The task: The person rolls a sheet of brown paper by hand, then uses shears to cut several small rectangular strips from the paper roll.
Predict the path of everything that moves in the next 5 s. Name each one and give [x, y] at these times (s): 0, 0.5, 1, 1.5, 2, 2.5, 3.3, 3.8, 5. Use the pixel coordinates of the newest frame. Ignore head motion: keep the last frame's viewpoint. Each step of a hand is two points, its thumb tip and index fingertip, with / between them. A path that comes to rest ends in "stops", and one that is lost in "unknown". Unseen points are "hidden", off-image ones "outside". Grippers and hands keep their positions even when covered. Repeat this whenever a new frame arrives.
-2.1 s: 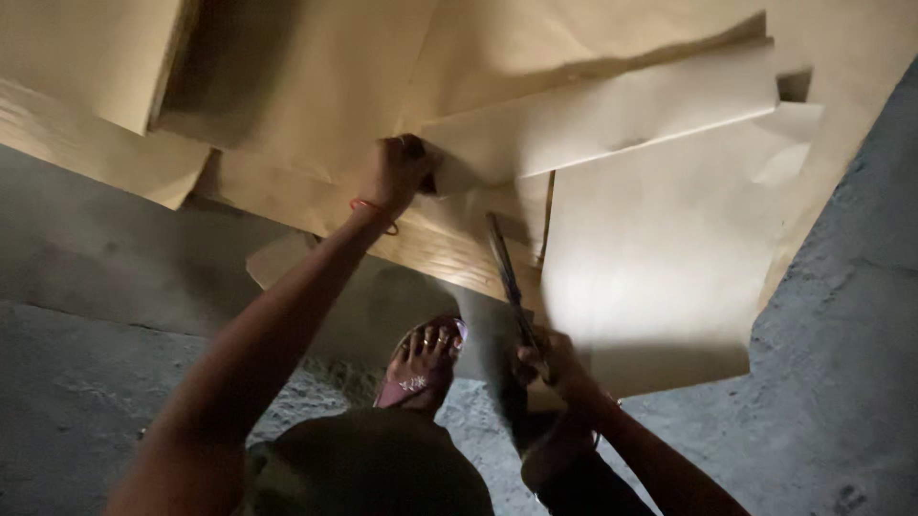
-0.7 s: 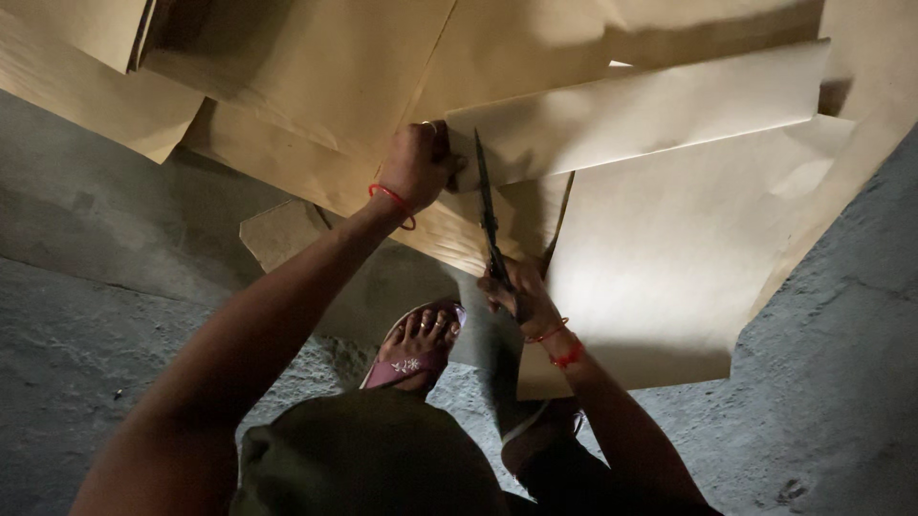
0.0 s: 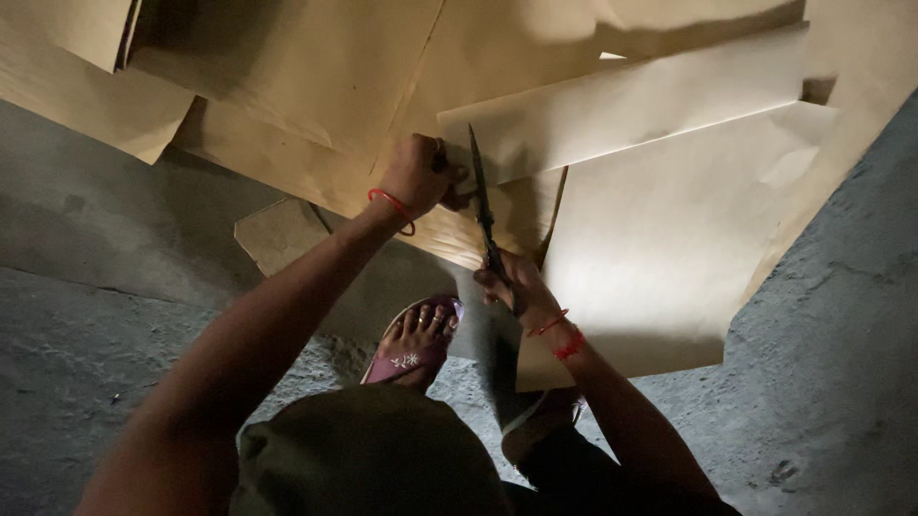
large dark metal shears: [483, 218] [484, 221] [479, 218] [484, 218] [478, 220] [477, 212] [468, 203] [440, 246] [418, 256]
long flattened brown paper roll: [624, 103] [635, 123] [631, 115] [632, 128] [632, 136] [630, 133] [614, 126] [625, 114] [625, 114]
small folded brown paper strip: hidden hidden hidden hidden hidden hidden hidden [407, 227] [392, 250]
left hand: [463, 168]/[456, 173] [458, 180]/[458, 193] [452, 159]/[446, 170] [456, 153]/[454, 167] [455, 170]/[452, 182] [455, 182]/[455, 194] [449, 192]/[445, 207] [401, 199]/[397, 206] [387, 213]/[377, 217]
right hand: [475, 274]/[484, 276] [470, 279]/[487, 287] [465, 277]/[485, 287] [471, 274]/[487, 281] [466, 275]/[484, 281] [470, 268]/[481, 266] [478, 251]/[477, 259] [454, 304]/[450, 294] [430, 317]/[439, 319]

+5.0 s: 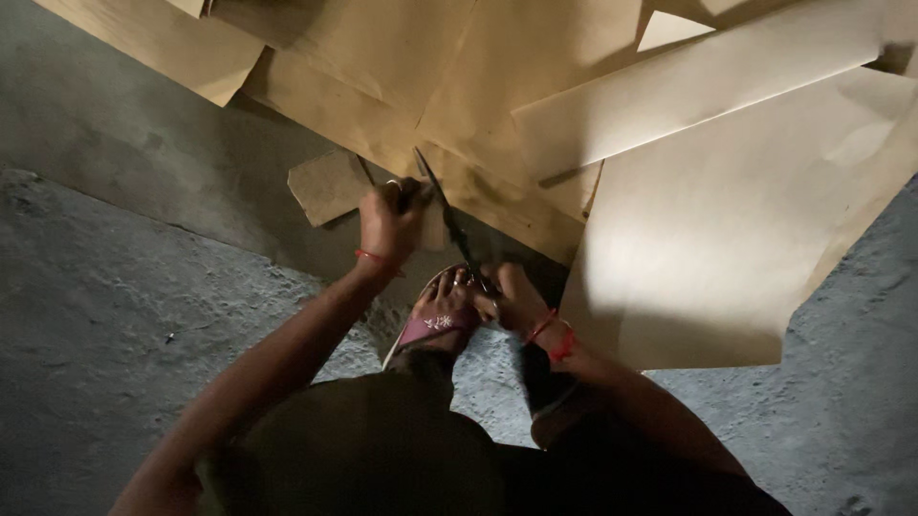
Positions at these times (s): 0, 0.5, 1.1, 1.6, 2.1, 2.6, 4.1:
large dark metal shears: [456, 232] [446, 234] [440, 230] [487, 150] [520, 141] [502, 161] [487, 198]
small folded brown paper strip: [432, 224] [426, 233] [421, 238] [443, 208] [450, 215] [471, 234] [426, 160]
left hand: [429, 186]/[419, 190] [422, 200]/[409, 204] [419, 209]/[420, 214] [436, 207]/[439, 213] [439, 212]/[459, 213] [463, 239]/[459, 228] [420, 162]/[422, 146]
right hand: [464, 294]/[473, 297] [472, 299]/[480, 269] [467, 289]/[476, 271] [465, 229]/[489, 215] [485, 218]/[507, 206] [482, 223]/[495, 214] [488, 281]/[498, 263]

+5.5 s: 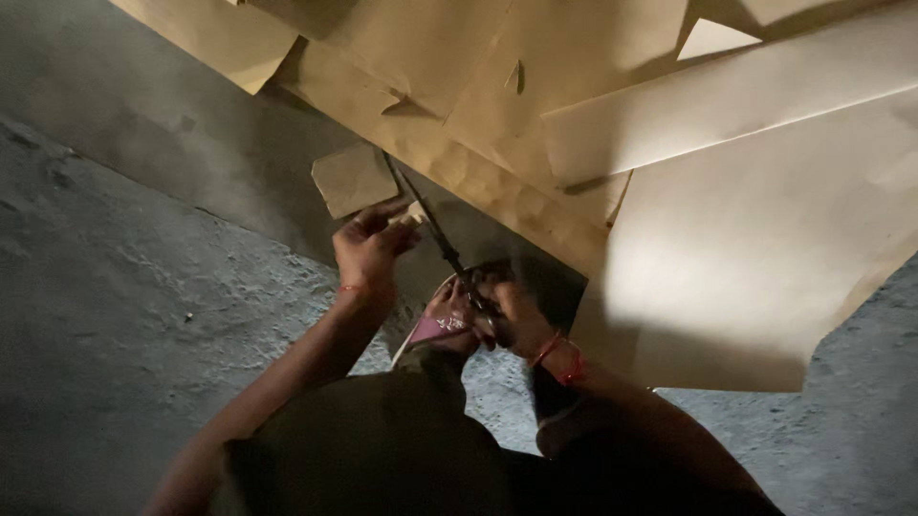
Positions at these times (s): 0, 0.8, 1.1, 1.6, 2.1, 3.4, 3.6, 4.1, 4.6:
large dark metal shears: [449, 254] [528, 177] [566, 186] [560, 174] [560, 164] [567, 166] [588, 158] [609, 169] [569, 173]
small folded brown paper strip: [412, 216] [438, 235] [490, 233] [504, 249] [502, 251] [518, 236] [529, 228] [520, 236] [516, 240]
left hand: [404, 219]/[403, 208] [415, 211]/[435, 218] [470, 210]/[488, 203] [494, 224]/[508, 210] [496, 225]/[507, 209] [511, 257]/[511, 205] [511, 264]/[510, 202] [506, 294]/[506, 195] [496, 235]/[498, 200]
right hand: [463, 313]/[463, 307] [504, 262]/[527, 238] [518, 268]/[560, 227] [516, 266]/[544, 231] [519, 263]/[541, 231] [522, 237]/[544, 226] [531, 232]/[555, 224] [535, 241]/[563, 229] [519, 252]/[544, 230]

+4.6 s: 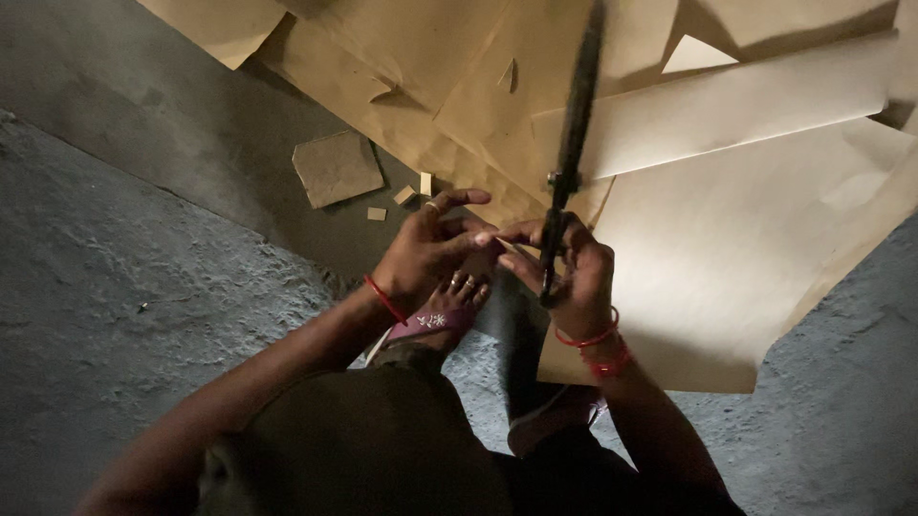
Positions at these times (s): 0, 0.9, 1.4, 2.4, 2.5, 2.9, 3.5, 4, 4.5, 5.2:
large dark metal shears: [564, 181] [551, 165] [524, 179] [620, 196] [617, 172] [522, 226] [516, 194] stops
small folded brown paper strip: [503, 244] [494, 246] [504, 254] [486, 252] [477, 237] [484, 96] [505, 109] [516, 108] [513, 108] [511, 124]
left hand: [485, 237]/[486, 200] [474, 235]/[482, 208] [489, 256]/[488, 213] [474, 260]/[480, 263] [468, 243]/[474, 244] [484, 127]/[474, 79] [493, 132]/[490, 132] [498, 140]/[496, 153] [496, 135]/[495, 152] [506, 148]/[501, 157]
right hand: [506, 257]/[533, 236] [515, 255]/[532, 238] [497, 255]/[516, 237] [518, 258]/[551, 242] [527, 267]/[554, 238] [532, 303]/[520, 276] [522, 250]/[514, 256] [517, 262]/[512, 260] [508, 250]/[508, 252] [522, 264]/[502, 254]

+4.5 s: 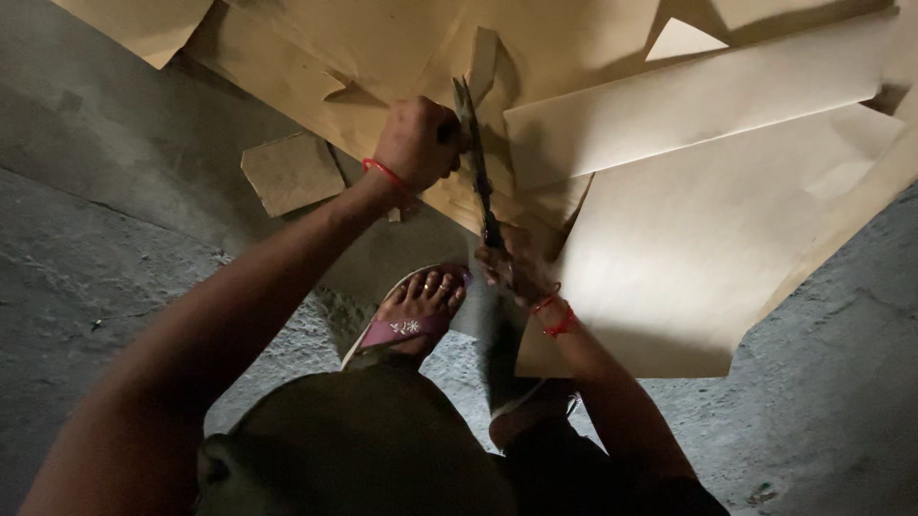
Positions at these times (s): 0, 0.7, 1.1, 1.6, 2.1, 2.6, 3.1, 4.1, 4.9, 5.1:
large dark metal shears: [482, 186] [487, 186] [479, 190] [474, 189] [480, 195] [595, 130] [555, 148] [545, 256] [525, 215] [525, 215]
long flattened brown paper roll: [696, 100] [696, 100] [696, 100] [696, 100] [696, 100] [696, 100] [696, 100] [717, 72] [683, 88] [687, 87]
small folded brown paper strip: [475, 97] [474, 115] [465, 119] [461, 117] [451, 111] [472, 156] [432, 66] hidden hidden hidden
left hand: [460, 127]/[460, 145] [471, 140]/[467, 150] [465, 148]/[460, 154] [461, 148]/[457, 153] [461, 136]/[454, 155] [472, 176]/[465, 195] [427, 124]/[425, 128] [503, 97]/[491, 90] [489, 123]/[475, 115] [488, 128]/[480, 133]
right hand: [483, 244]/[484, 246] [497, 259]/[477, 249] [487, 260]/[468, 256] [463, 254]/[467, 252] [482, 257]/[477, 256] [492, 189]/[518, 187] [488, 222]/[505, 218] [538, 318]/[537, 317] [523, 281]/[524, 281] [522, 279]/[524, 280]

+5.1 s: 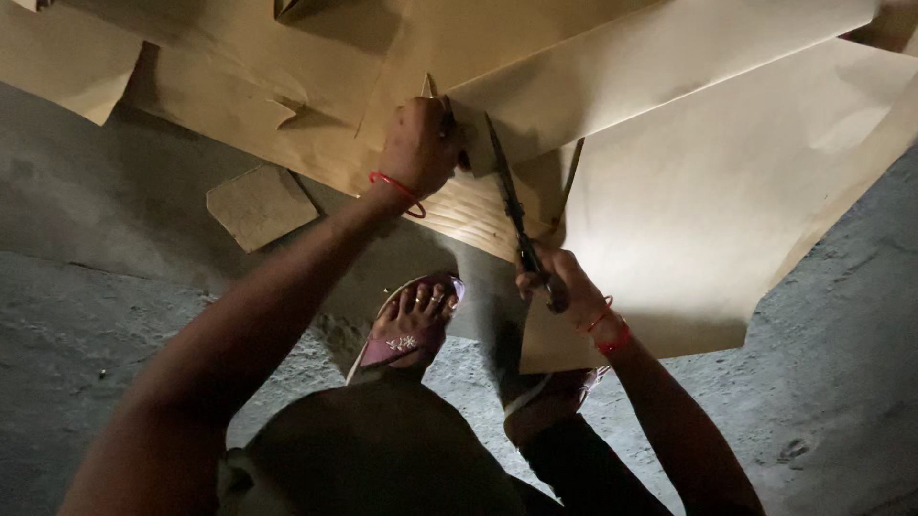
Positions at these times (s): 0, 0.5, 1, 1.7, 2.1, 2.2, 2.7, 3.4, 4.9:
large dark metal shears: [514, 209] [508, 212] [512, 209] [513, 210] [512, 209] [512, 209] [516, 210] [506, 210] [490, 178]
long flattened brown paper roll: [653, 62] [650, 68] [659, 70] [665, 83] [675, 92] [675, 92] [678, 103] [664, 99] [664, 90]
left hand: [463, 125]/[455, 132] [461, 134]/[445, 127] [473, 138]/[459, 154] [474, 152]/[462, 163] [480, 164]/[463, 172] [478, 165]/[463, 171] [476, 172]/[464, 167] [481, 172]/[468, 187] [458, 136]/[453, 154]
right hand: [517, 277]/[522, 276] [514, 275]/[517, 272] [505, 275]/[523, 274] [507, 274]/[523, 275] [510, 274]/[522, 268] [513, 273]/[524, 268] [507, 271]/[522, 249] [501, 257]/[517, 257] [491, 235]/[492, 237]

